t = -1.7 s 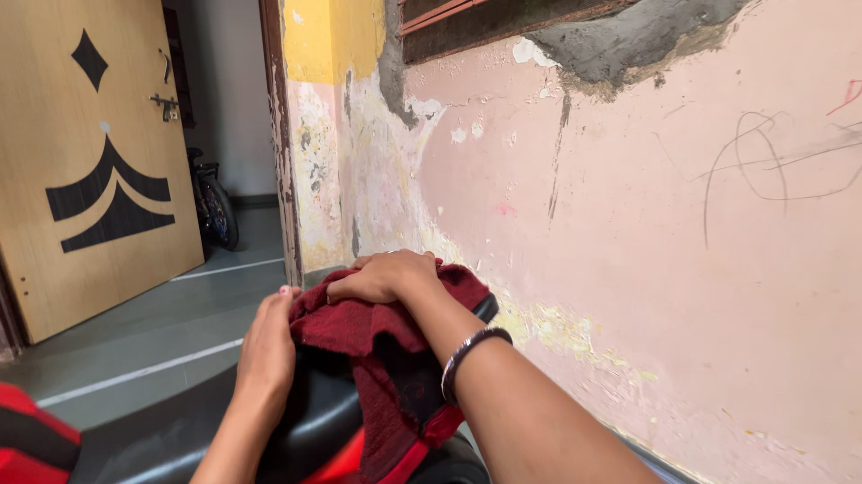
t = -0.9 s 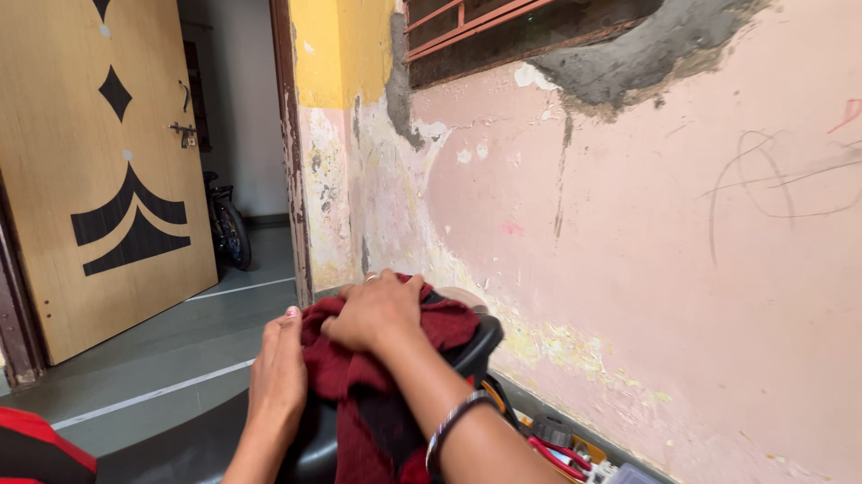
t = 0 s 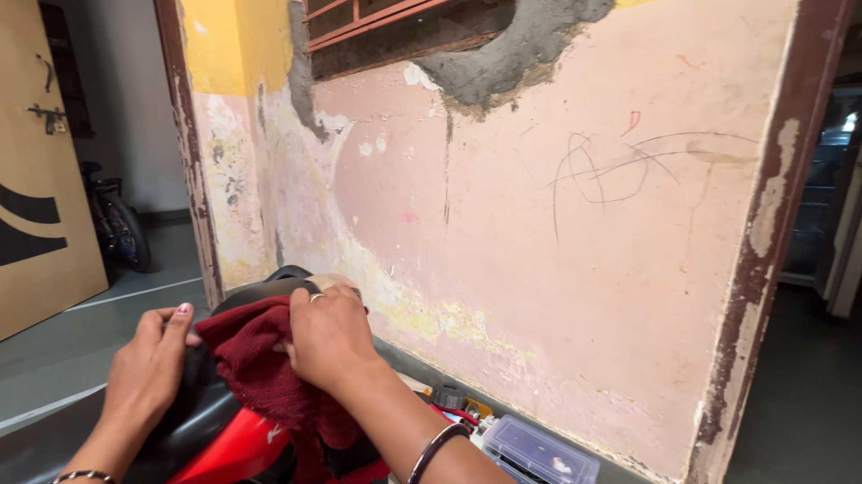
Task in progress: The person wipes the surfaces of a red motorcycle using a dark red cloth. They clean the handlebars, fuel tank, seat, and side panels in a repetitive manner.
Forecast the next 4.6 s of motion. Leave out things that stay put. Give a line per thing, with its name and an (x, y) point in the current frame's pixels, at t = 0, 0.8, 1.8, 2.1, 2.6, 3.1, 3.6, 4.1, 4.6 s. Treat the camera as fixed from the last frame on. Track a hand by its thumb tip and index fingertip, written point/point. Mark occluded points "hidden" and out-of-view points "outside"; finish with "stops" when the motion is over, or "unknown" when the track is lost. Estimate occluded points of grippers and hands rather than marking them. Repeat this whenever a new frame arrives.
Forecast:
dark red cloth: (269, 360) (278, 346) (321, 329) (299, 332) (273, 361) (264, 323) (243, 331) (238, 374) (251, 355)
left hand: (183, 307)/(176, 318) (215, 335)/(203, 314) (257, 277)/(258, 291) (226, 263)/(233, 283) (209, 279)/(218, 296) (196, 276)/(201, 298) (163, 280)/(180, 288) (172, 290)/(179, 291) (175, 283)/(183, 286)
right hand: (288, 345)/(308, 312) (269, 301)/(309, 266) (280, 276)/(293, 293) (273, 279)/(296, 280) (240, 322)/(249, 294) (228, 287)/(250, 285) (227, 289)/(262, 280) (194, 347)/(225, 307) (201, 313)/(238, 287)

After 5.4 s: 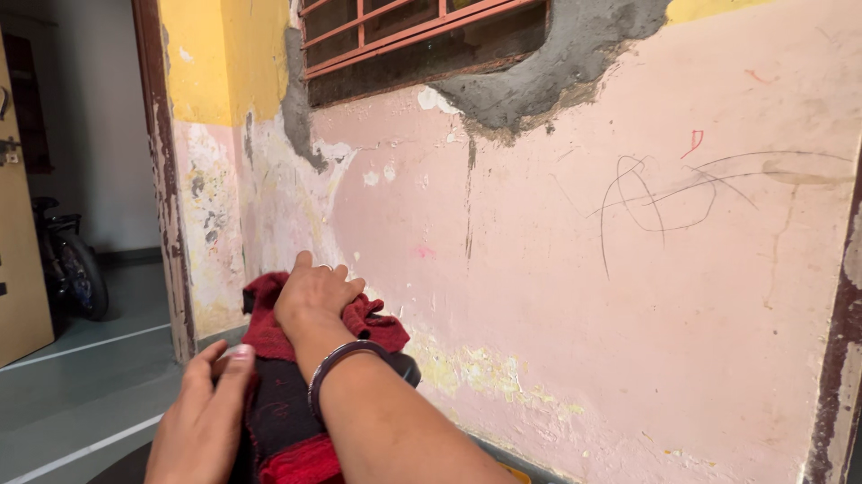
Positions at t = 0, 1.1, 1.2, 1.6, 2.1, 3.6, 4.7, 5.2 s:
dark red cloth: (299, 352) (311, 436) outside outside outside outside outside outside
left hand: (238, 347)/(214, 343) outside/(187, 459) outside outside outside outside unknown
right hand: (288, 297)/(303, 267) (220, 463)/(220, 413) outside/(176, 451) outside outside outside outside outside

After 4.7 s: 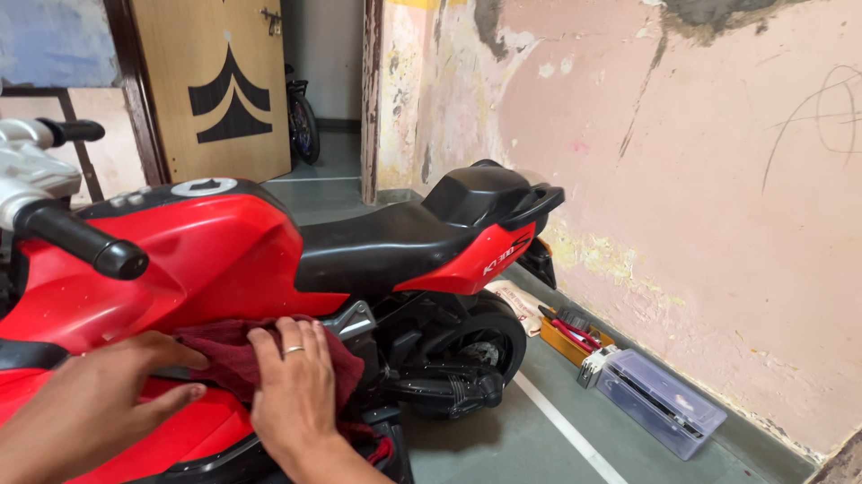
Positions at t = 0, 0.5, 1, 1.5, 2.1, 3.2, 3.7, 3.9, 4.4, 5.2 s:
dark red cloth: (263, 360) (279, 377) (207, 407) outside (2, 405) (93, 415) outside outside outside outside
left hand: (202, 388)/(197, 358) (157, 394)/(165, 366) (137, 403)/(165, 346) outside outside (109, 431)/(14, 350) outside outside outside (12, 405)/outside
right hand: (264, 374)/(254, 325) (281, 357)/(267, 329) (209, 377)/(183, 364) (56, 325)/outside outside (107, 418)/(41, 355) outside outside outside (30, 402)/outside

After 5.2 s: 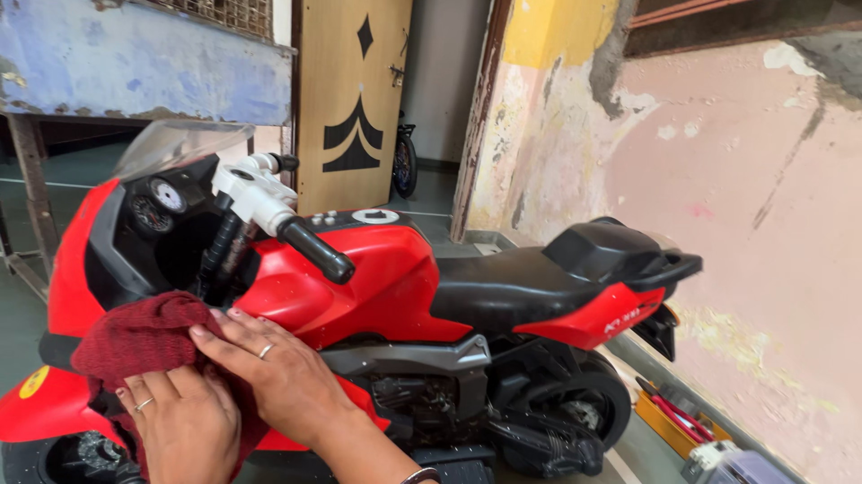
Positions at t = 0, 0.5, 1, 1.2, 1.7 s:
dark red cloth: (164, 356) (330, 392) (378, 381) (365, 378) (424, 374)
left hand: (216, 369)/(179, 368) (370, 403)/(358, 359) (374, 401)/(357, 365) (362, 411)/(349, 350) (438, 380)/(434, 348)
right hand: (250, 369)/(199, 333) (409, 378)/(389, 359) (388, 373)/(392, 371) (391, 372)/(384, 362) (471, 374)/(469, 352)

